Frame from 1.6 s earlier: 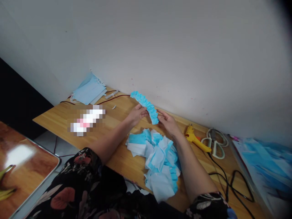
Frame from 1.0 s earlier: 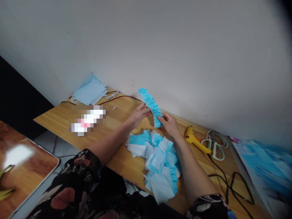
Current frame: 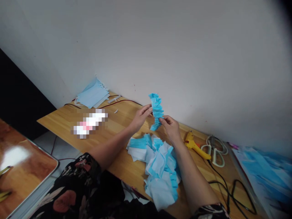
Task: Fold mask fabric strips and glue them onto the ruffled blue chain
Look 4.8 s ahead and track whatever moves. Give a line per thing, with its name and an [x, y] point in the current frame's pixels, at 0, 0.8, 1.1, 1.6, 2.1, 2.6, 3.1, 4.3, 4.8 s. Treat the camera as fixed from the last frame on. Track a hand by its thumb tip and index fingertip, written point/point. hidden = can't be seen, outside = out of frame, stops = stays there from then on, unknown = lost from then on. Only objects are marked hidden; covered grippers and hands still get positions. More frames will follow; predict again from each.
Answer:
ruffled blue fabric chain: [157, 110] [154, 111] [158, 114] [158, 116] [151, 111] [148, 110] [148, 110] [148, 116] [146, 115]
left hand: [153, 109]/[156, 108] [148, 104]/[149, 108] [155, 112]/[156, 113] [160, 122]/[158, 115] [150, 113]/[147, 109] [148, 112]/[145, 109] [145, 109]/[142, 109] [133, 107]/[130, 99] [128, 106]/[126, 97]
right hand: [159, 119]/[159, 120] [161, 119]/[160, 112] [161, 119]/[162, 110] [169, 115]/[161, 110] [171, 115]/[157, 116] [159, 124]/[158, 118] [161, 122]/[159, 118] [164, 120]/[164, 116] [167, 122]/[166, 116]

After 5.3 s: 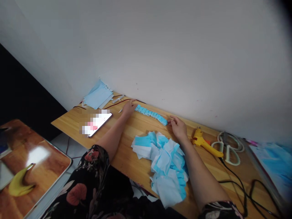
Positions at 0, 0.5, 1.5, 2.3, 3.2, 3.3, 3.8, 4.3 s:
left hand: [137, 105]/[136, 101] [137, 106]/[138, 101] [143, 104]/[141, 98] [141, 104]/[141, 100] [139, 105]/[139, 108] [139, 105]/[139, 108] [138, 104]/[138, 107] [137, 104]/[138, 103]
right hand: [172, 120]/[169, 116] [172, 120]/[167, 118] [147, 106]/[144, 102] [147, 102]/[147, 104] [154, 106]/[151, 103] [150, 105]/[146, 101] [151, 105]/[146, 102] [166, 116]/[163, 114]

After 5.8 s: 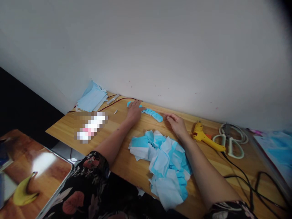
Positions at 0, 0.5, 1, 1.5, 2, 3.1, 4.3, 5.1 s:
ruffled blue fabric chain: [146, 111] [147, 109] [147, 110] [151, 113] [146, 108] [144, 109] [142, 106] [142, 107]
left hand: [139, 110]/[145, 108] [141, 110]/[147, 107] [145, 111]/[149, 108] [150, 111]/[154, 111] [154, 115]/[155, 116] unknown
right hand: [167, 117]/[163, 114] [167, 117]/[163, 115] [167, 117]/[162, 115] [167, 118]/[161, 115] [167, 119]/[159, 115] [165, 121]/[156, 118] [164, 120]/[157, 117] [172, 115]/[169, 111]

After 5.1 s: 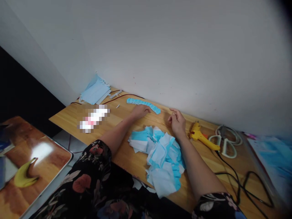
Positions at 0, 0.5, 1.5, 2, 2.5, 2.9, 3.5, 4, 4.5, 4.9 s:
blue mask fabric piece: hidden hidden hidden hidden [173, 136] [186, 127] [191, 126] [181, 149] [187, 142] [189, 135]
left hand: [147, 111]/[151, 112] [148, 111]/[151, 113] [155, 113]/[160, 114] [168, 123]/[171, 124] [172, 146]/[184, 125] [168, 141]/[183, 132] [173, 129]/[182, 124] [167, 131]/[172, 129] [168, 124]/[173, 123] [166, 120]/[170, 120]
right hand: [173, 113]/[169, 109] [173, 111]/[170, 105] [173, 139]/[168, 139] [173, 142]/[167, 140] [178, 135]/[176, 134] [192, 131]/[190, 133] [196, 129]/[193, 131] [192, 153]/[191, 155] [196, 142]/[195, 149] [197, 138]/[194, 137]

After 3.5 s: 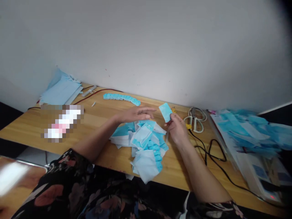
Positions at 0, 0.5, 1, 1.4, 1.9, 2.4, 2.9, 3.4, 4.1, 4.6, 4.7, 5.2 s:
blue mask fabric piece: [166, 112] [160, 135] [164, 127] [165, 121] [166, 119] [162, 119] [148, 106] [148, 132] [144, 131] [145, 132] [145, 132] [156, 129]
left hand: [150, 118]/[158, 111] [146, 121]/[151, 118] [146, 114]/[151, 112] [144, 110]/[149, 110] [145, 120]/[150, 116] [154, 117]/[156, 114] [144, 107]/[141, 109] [142, 139]/[144, 133] [140, 132]/[147, 120] [142, 130]/[147, 116] [144, 131]/[149, 116] [143, 105]/[146, 103]
right hand: [170, 114]/[169, 116] [168, 136]/[168, 138] [171, 126]/[171, 131] [171, 122]/[170, 122] [172, 118]/[171, 121] [168, 119]/[167, 122] [160, 130]/[157, 125] [161, 128]/[159, 131] [151, 138]/[145, 136] [155, 129]/[152, 126] [154, 131]/[151, 122] [159, 127]/[156, 117]

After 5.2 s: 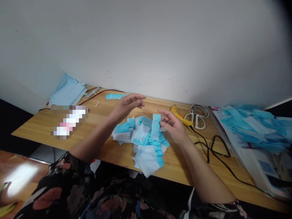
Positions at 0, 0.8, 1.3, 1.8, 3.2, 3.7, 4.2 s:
blue mask fabric piece: [156, 124] [144, 133] stops
white and blue mask fabric piece: hidden [159, 125] [159, 120] [163, 117] [146, 106] [147, 108] [150, 109]
left hand: [142, 102]/[145, 100] [141, 111]/[144, 111] [149, 117]/[153, 113] [147, 112]/[150, 106] [145, 105]/[143, 113] [146, 106]/[146, 113] [146, 107]/[148, 113]
right hand: [158, 123]/[156, 113] [160, 118]/[160, 120] [163, 116]/[163, 117] [166, 112]/[167, 105] [159, 106]/[155, 110] [153, 109]/[153, 103] [154, 109]/[154, 103]

